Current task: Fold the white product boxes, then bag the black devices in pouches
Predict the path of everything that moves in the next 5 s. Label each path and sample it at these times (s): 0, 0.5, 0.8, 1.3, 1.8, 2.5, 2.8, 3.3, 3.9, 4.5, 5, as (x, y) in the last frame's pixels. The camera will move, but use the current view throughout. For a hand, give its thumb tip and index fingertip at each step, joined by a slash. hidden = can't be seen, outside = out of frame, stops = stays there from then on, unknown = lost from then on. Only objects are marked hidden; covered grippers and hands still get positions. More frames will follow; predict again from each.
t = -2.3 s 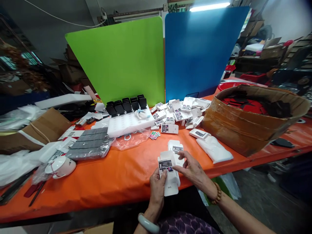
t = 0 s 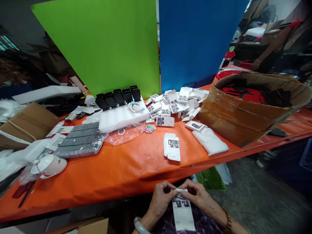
white printed product box: (182, 210) (182, 101) hidden hidden hidden hidden hidden hidden hidden hidden hidden
white printed product box: (172, 147) (172, 147) (172, 147) (172, 151) (170, 172) (163, 173) (171, 186) (173, 205) (169, 207) (171, 211) (173, 208)
left hand: (180, 191)/(177, 191) (167, 161)/(167, 156) (171, 168)/(172, 157) (168, 161)/(166, 150) (168, 165)/(163, 154) (162, 164)/(160, 160) (169, 178)/(159, 162) (173, 195)/(168, 183) (169, 186)/(167, 186) (170, 185)/(168, 189) (173, 189)/(168, 191)
right hand: (180, 190)/(181, 194) (187, 114)/(189, 112) (170, 144)/(169, 141) (170, 144)/(170, 140) (165, 158)/(170, 154) (167, 174)/(170, 172) (174, 181)/(174, 163) (175, 192)/(176, 189) (171, 185)/(172, 191) (170, 184)/(175, 189) (173, 193)/(173, 195)

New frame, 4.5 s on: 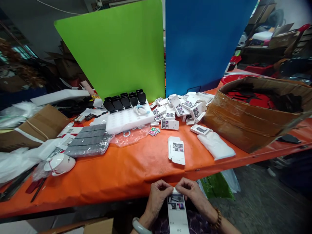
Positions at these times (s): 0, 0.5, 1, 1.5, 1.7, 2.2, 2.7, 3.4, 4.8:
white printed product box: (177, 211) (178, 209) (186, 93) hidden hidden hidden hidden hidden hidden
white printed product box: (176, 150) (176, 150) (176, 150) (176, 150) (179, 153) (179, 177) hidden (179, 187) (184, 202)
left hand: (175, 188)/(172, 192) (178, 192)/(173, 194) (172, 164)/(171, 157) (178, 176)/(178, 160) (178, 172)/(177, 159) (173, 165)/(167, 152) (173, 168)/(174, 162) (172, 177)/(169, 173) (176, 185)/(176, 185)
right hand: (175, 186)/(180, 192) (178, 196)/(178, 199) (192, 117)/(194, 114) (176, 147)/(174, 142) (177, 145)/(175, 141) (175, 158)/(177, 155) (172, 163)/(173, 159) (181, 184)/(181, 166) (181, 185)/(181, 190)

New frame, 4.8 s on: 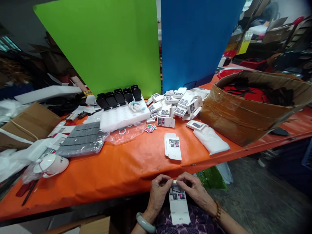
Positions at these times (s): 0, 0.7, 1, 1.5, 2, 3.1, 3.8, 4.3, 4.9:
white printed product box: (178, 202) (177, 206) (179, 182) hidden hidden hidden hidden hidden hidden
white printed product box: (173, 146) (173, 146) (173, 146) (173, 146) (172, 149) (159, 164) (174, 191) (178, 200) (177, 203)
left hand: (173, 181)/(172, 181) (175, 191)/(172, 192) (169, 172)/(166, 172) (172, 168)/(172, 157) (174, 169)/(173, 156) (159, 159)/(160, 155) (172, 185)/(167, 173) (173, 179)/(169, 177) (172, 179)/(170, 180)
right hand: (177, 181)/(178, 185) (176, 189)/(175, 193) (175, 165)/(178, 165) (170, 139)/(170, 137) (171, 143)/(170, 137) (164, 158)/(167, 150) (176, 185)/(174, 172) (177, 179)/(177, 176) (175, 179)/(177, 183)

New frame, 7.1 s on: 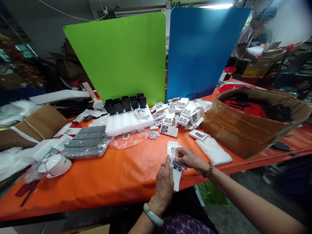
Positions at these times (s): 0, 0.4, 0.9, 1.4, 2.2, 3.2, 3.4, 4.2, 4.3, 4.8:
white printed product box: (176, 171) (176, 183) (172, 181) (180, 210) (180, 213) (180, 220) (180, 207) (172, 101) stops
white printed product box: (173, 147) (173, 147) (173, 147) (173, 147) (173, 147) (173, 147) (173, 147) (173, 147) (173, 147) (178, 169)
left hand: (171, 168)/(169, 156) (177, 175)/(179, 170) (170, 175)/(167, 169) (178, 199)/(176, 193) (175, 188)/(173, 189) (178, 198)/(174, 202) (175, 188)/(172, 188) (175, 179)/(176, 166) (175, 180)/(176, 167) (170, 166)/(168, 155)
right hand: (176, 161)/(179, 159) (172, 170)/(175, 168) (176, 185)/(178, 181) (183, 201)/(183, 197) (179, 190)/(179, 194) (178, 200)/(180, 203) (178, 191)/(180, 188) (175, 150)/(173, 147) (176, 150)/(173, 146) (176, 157)/(178, 154)

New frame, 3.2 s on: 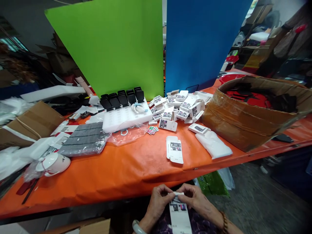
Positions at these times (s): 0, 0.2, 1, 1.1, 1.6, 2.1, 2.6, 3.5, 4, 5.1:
white printed product box: (179, 214) (179, 201) (170, 94) stops
white printed product box: (175, 150) (175, 150) (175, 150) (175, 150) (175, 163) (173, 181) (170, 178) (174, 206) (175, 205) (175, 210)
left hand: (177, 192)/(173, 195) (174, 183)/(170, 183) (174, 173)/(175, 161) (174, 175)/(175, 161) (168, 161)/(167, 150) (174, 172)/(176, 167) (168, 171)/(166, 166) (172, 193)/(169, 186) (170, 184)/(167, 180) (172, 193)/(169, 193)
right hand: (177, 195)/(179, 197) (176, 185)/(179, 183) (174, 145)/(172, 141) (175, 144)/(172, 141) (175, 152)/(177, 149) (168, 168)/(171, 166) (172, 181)/(171, 176) (177, 189)/(178, 193) (174, 183)/(175, 180) (173, 195)/(173, 195)

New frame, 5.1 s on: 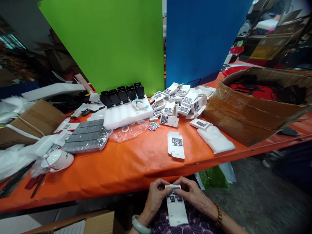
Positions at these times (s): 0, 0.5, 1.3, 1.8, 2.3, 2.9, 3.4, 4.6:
white printed product box: (176, 204) (175, 105) hidden hidden hidden hidden hidden hidden
white printed product box: (176, 145) (176, 145) (175, 146) (174, 159) (172, 173) (172, 176) (181, 199) (182, 202)
left hand: (174, 187)/(170, 187) (165, 163)/(165, 159) (175, 172)/(177, 158) (171, 159)/(166, 147) (172, 162)/(174, 159) (168, 170)/(160, 159) (177, 186)/(175, 184) (176, 180)/(175, 184)
right hand: (174, 189)/(174, 189) (181, 112)/(186, 105) (175, 140)/(173, 135) (174, 150)/(175, 149) (167, 157)/(170, 155) (178, 178)/(177, 162) (183, 189)/(181, 184) (179, 179)/(182, 185)

